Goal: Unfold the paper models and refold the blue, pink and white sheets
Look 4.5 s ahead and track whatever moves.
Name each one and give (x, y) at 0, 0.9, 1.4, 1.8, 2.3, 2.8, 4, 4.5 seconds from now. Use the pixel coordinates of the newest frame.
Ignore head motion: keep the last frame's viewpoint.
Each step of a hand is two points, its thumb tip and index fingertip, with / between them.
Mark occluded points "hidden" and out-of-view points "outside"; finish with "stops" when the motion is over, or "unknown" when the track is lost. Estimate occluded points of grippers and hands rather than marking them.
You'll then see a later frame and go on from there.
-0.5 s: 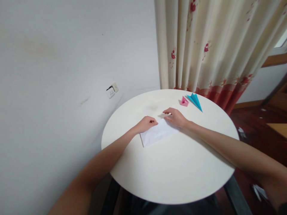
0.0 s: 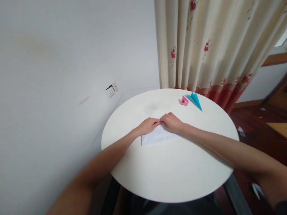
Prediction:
white paper sheet: (160, 133) (157, 129) (160, 133) (162, 128) (164, 124) (164, 125) (161, 133) (161, 133)
left hand: (160, 123)/(158, 128) (156, 121)/(155, 125) (161, 123)/(159, 128) (156, 120)/(152, 125) (152, 117)/(148, 122) (152, 116)/(151, 119) (159, 124)/(154, 127) (159, 123)/(155, 127)
right hand: (162, 122)/(162, 124) (169, 112)/(170, 115) (162, 122)/(162, 124) (165, 117)/(165, 120) (168, 114)/(169, 117) (167, 116)/(169, 119) (162, 121)/(164, 124) (162, 121)/(164, 124)

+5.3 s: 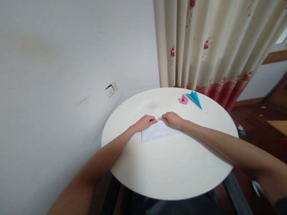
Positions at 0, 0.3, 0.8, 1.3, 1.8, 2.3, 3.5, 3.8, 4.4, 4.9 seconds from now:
white paper sheet: (159, 130) (156, 126) (159, 122) (162, 120) (162, 118) (159, 116) (158, 115) (156, 117) (158, 127) (158, 125)
left hand: (157, 121)/(153, 125) (153, 118)/(150, 122) (151, 116)/(153, 117) (158, 129)/(160, 116) (157, 124)/(160, 118) (154, 116)/(155, 118) (152, 115)/(154, 111) (150, 113)/(150, 115) (154, 120)/(153, 123) (154, 118)/(152, 122)
right hand: (162, 119)/(164, 122) (165, 115)/(167, 118) (172, 111)/(173, 114) (170, 111)/(167, 112) (171, 109)/(167, 109) (173, 107)/(171, 107) (167, 115)/(167, 114) (167, 112)/(167, 112) (165, 114)/(167, 118) (165, 114)/(168, 118)

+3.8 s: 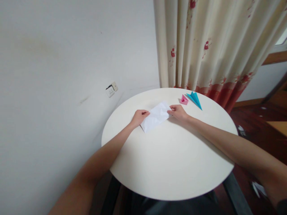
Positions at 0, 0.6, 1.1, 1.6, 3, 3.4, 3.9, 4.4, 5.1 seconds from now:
white paper sheet: (156, 116) (158, 126) (158, 125) (160, 120) (158, 119) (156, 117) (157, 115) (159, 119) (155, 116)
left hand: (150, 113)/(151, 114) (155, 119)/(153, 123) (154, 118)/(152, 122) (152, 115)/(150, 117) (152, 113)/(152, 115) (151, 110)/(150, 112) (151, 109)/(150, 111) (153, 113)/(151, 115) (152, 108)/(152, 110)
right hand: (167, 112)/(167, 112) (165, 113)/(167, 118) (165, 114)/(168, 118) (169, 110)/(170, 114) (168, 106)/(166, 108) (169, 104)/(169, 107) (169, 105)/(170, 108) (169, 107)/(169, 109) (161, 114)/(164, 117)

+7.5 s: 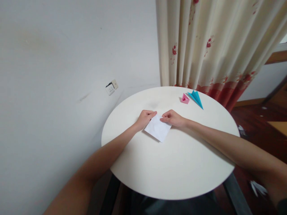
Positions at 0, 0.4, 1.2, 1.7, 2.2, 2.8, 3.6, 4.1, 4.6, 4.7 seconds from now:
white paper sheet: (158, 128) (159, 126) (162, 131) (161, 131) (161, 122) (161, 116) (159, 117) (161, 126) (161, 122) (159, 119)
left hand: (159, 112)/(157, 119) (161, 117)/(158, 122) (164, 123)/(159, 127) (164, 123)/(159, 127) (161, 115)/(159, 119) (160, 117)/(159, 115) (159, 114)/(156, 113) (162, 119)/(160, 120) (161, 116)/(158, 117) (159, 113)/(156, 115)
right hand: (159, 121)/(166, 123) (160, 118)/(165, 121) (161, 116)/(163, 120) (161, 117)/(162, 119) (160, 114)/(167, 118) (164, 110)/(166, 112) unknown

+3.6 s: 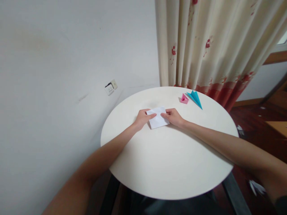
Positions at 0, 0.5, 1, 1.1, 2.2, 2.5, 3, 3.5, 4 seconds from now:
white paper sheet: (158, 118) (161, 126) (160, 122) (158, 119) (160, 111) (161, 108) (159, 113) (160, 122) (158, 123)
left hand: (158, 115)/(156, 113) (161, 119)/(159, 121) (160, 116)/(157, 118) (158, 113)/(156, 115) (161, 119)/(160, 120) (161, 119)/(159, 122) (158, 113)/(157, 117) (159, 116)/(158, 119) (156, 111)/(154, 117)

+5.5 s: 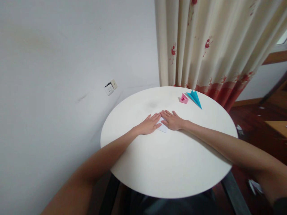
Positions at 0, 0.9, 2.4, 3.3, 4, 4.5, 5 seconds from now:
white paper sheet: (162, 124) (160, 124) (161, 123) (162, 122) (161, 120) (161, 119) (161, 117)
left hand: (161, 125)/(162, 116) (157, 120)/(161, 119) (158, 121)/(162, 120) (162, 124)/(163, 123) (162, 126)/(162, 119) (159, 124)/(163, 120) (160, 123)/(161, 119)
right hand: (161, 121)/(160, 113) (162, 120)/(159, 115) (164, 119)/(161, 118) (164, 119)/(161, 119) (165, 118)/(163, 118) (166, 119)/(163, 118) (169, 117)/(164, 117)

